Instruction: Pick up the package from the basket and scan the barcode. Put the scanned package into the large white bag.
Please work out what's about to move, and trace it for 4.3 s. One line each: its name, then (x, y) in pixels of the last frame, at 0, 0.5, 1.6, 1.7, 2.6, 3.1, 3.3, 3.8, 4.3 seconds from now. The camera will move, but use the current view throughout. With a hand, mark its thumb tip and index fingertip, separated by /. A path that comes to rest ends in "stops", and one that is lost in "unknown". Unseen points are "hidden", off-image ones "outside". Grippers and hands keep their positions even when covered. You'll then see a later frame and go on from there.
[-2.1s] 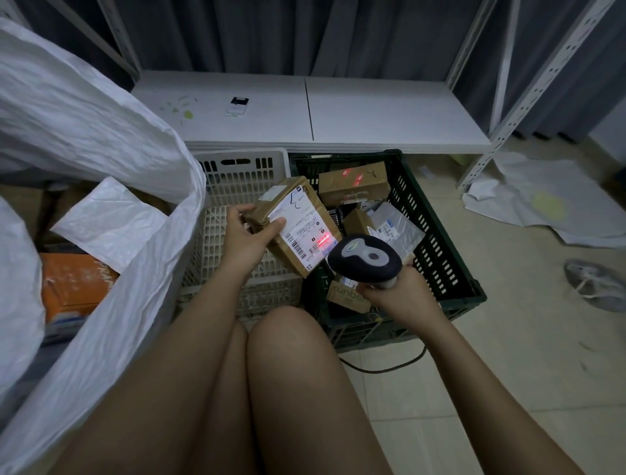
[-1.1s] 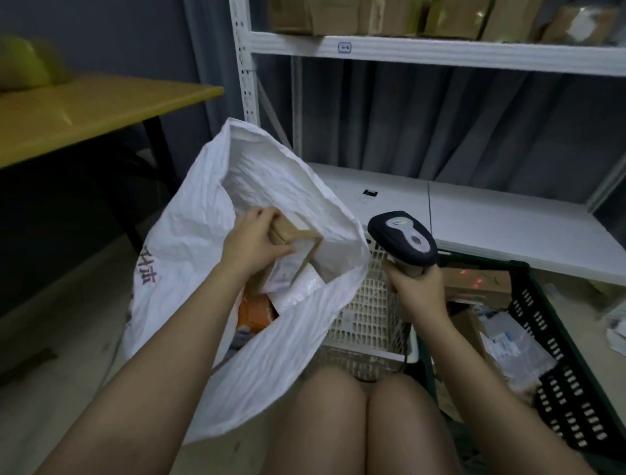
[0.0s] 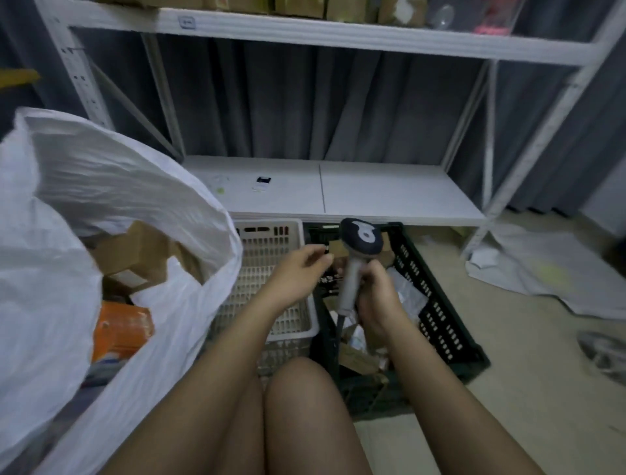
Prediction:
black and grey barcode scanner: (359, 245) (358, 274) (314, 267) (305, 266) (279, 275) (284, 277) stops
long narrow cardboard box: hidden (379, 308) (364, 278) (342, 281) (314, 297) (323, 296) (321, 298) (319, 299) (325, 296)
left hand: (331, 252)/(331, 243) (356, 293)/(352, 277) (318, 284)/(315, 274) (311, 284)/(307, 273) (282, 294)/(280, 284) (288, 295)/(285, 286) (289, 296)/(286, 288) stops
right hand: (357, 268)/(345, 261) (381, 307)/(377, 299) (365, 321)/(390, 308) (347, 322)/(371, 305) (320, 313)/(340, 307) (338, 322)/(352, 302) (336, 325)/(355, 301) (337, 316)/(350, 311) (349, 314)/(350, 311)

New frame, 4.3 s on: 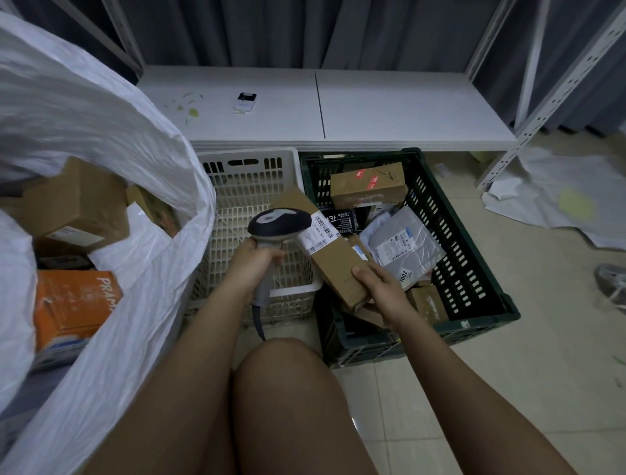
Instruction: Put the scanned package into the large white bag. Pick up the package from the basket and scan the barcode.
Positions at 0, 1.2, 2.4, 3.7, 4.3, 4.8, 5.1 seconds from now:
black and grey barcode scanner: (278, 225) (299, 240) outside outside outside outside outside
long narrow cardboard box: (326, 245) (339, 242) hidden outside outside outside outside
left hand: (282, 253)/(281, 244) (301, 267)/(299, 238) outside outside outside outside outside
right hand: (356, 267)/(356, 261) (368, 271)/(377, 255) (114, 220)/(141, 137) outside (17, 240)/outside outside outside

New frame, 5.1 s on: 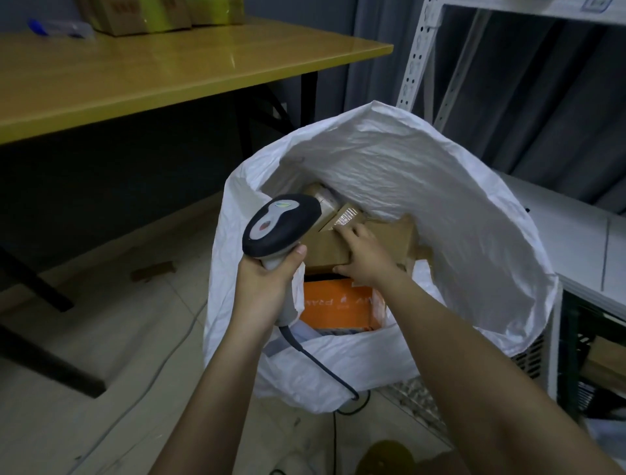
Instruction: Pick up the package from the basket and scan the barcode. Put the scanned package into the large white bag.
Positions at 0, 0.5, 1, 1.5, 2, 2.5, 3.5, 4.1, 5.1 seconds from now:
black and grey barcode scanner: (280, 226) (271, 227) (277, 228) (284, 233) (350, 242) outside outside outside outside
long narrow cardboard box: (326, 251) (337, 244) (349, 246) (336, 256) (328, 250) (320, 244) stops
left hand: (304, 244)/(282, 229) (296, 242)/(274, 224) (300, 245)/(281, 228) (308, 249)/(284, 232) (387, 269)/(357, 241) outside outside outside outside
right hand: (333, 267)/(336, 222) (354, 261)/(349, 219) (367, 262)/(362, 223) (364, 261)/(358, 235) (460, 290)/(451, 282) outside outside outside outside

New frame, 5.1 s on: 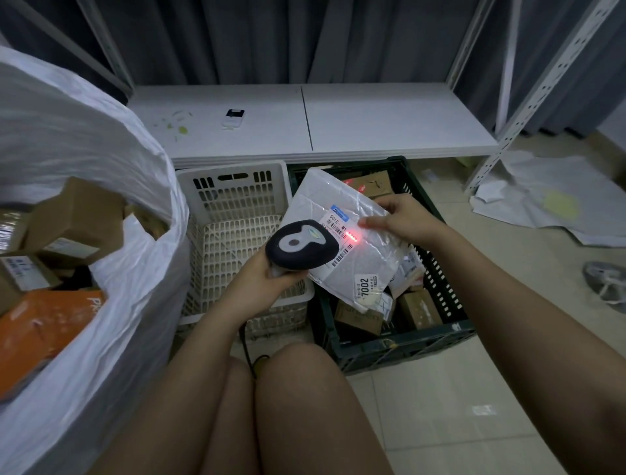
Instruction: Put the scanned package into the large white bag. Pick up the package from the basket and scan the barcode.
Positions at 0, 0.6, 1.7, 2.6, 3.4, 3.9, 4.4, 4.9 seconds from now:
black and grey barcode scanner: (301, 246) (300, 245) outside (21, 230) (309, 180) (291, 183) (265, 197) (251, 210)
flat grey plastic mailer: (344, 238) (346, 238) (92, 153) (70, 219) stops
cardboard box with red-printed tape: (368, 185) (368, 185) (368, 185) (368, 185) (358, 190) (350, 200) (319, 257) (303, 279)
left hand: (305, 272)/(298, 237) (304, 271)/(298, 236) outside (77, 267)/(17, 223) (317, 196)/(310, 176) (300, 201)/(293, 180) (284, 215)/(259, 191) (267, 230)/(244, 206)
right hand: (361, 224)/(361, 218) (364, 223)/(366, 219) outside/(17, 161) (259, 211)/(253, 199) (356, 208)/(361, 179) (350, 218)/(372, 191) (323, 283)/(352, 244) (314, 310)/(337, 258)

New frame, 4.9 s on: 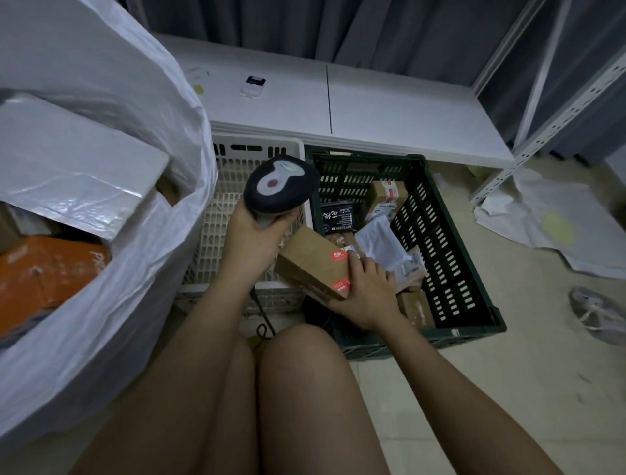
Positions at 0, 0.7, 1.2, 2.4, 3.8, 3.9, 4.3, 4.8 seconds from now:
black and grey barcode scanner: (281, 186) (282, 194) (283, 195) (279, 196) (278, 195) (280, 195) (282, 196) (315, 217)
cardboard box with red-printed tape: (315, 264) (324, 263) (323, 268) (315, 268) (334, 240) (335, 236) (353, 224) (365, 213)
left hand: (294, 209)/(273, 180) (297, 217)/(274, 189) (298, 217)/(275, 188) (294, 219)/(273, 192) (292, 217)/(273, 188) (294, 218)/(274, 188) (295, 221)/(279, 191) (321, 245)/(314, 210)
right hand: (325, 297)/(351, 248) (336, 268)/(344, 237) (333, 284)/(358, 252) (324, 272)/(345, 245) (344, 250)/(349, 229) (345, 249)/(362, 218) (348, 247)/(378, 222) (352, 239)/(381, 218)

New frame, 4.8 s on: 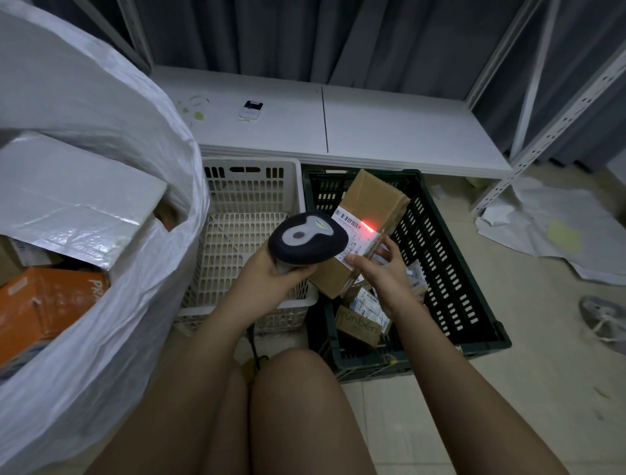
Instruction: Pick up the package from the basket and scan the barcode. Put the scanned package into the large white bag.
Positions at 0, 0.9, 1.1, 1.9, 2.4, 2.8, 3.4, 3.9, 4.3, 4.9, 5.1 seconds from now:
black and grey barcode scanner: (307, 239) (304, 239) (291, 223) outside outside outside (233, 208) (306, 221) (301, 225) (293, 190) (270, 203)
cardboard box with red-printed tape: (357, 233) (355, 233) (354, 221) (150, 183) (72, 164) (88, 168) (50, 182) stops
small runben cardboard box: (363, 317) (363, 317) (363, 317) (363, 317) (363, 317) (363, 317) (363, 317) (361, 311) (363, 311) (344, 254) (326, 269)
left hand: (314, 266)/(307, 231) (311, 264)/(302, 233) (300, 251)/(287, 218) outside outside outside (262, 247)/(230, 196) (311, 243)/(306, 213) (308, 244)/(301, 220) (306, 213)/(291, 186) (289, 222)/(266, 197)
right hand: (347, 258)/(376, 235) (344, 258)/(375, 234) (348, 249)/(382, 224) outside/(24, 168) outside outside (376, 239)/(370, 237) (365, 306)/(364, 296) (357, 320)/(356, 305) (353, 283)/(367, 246) (326, 308)/(335, 268)

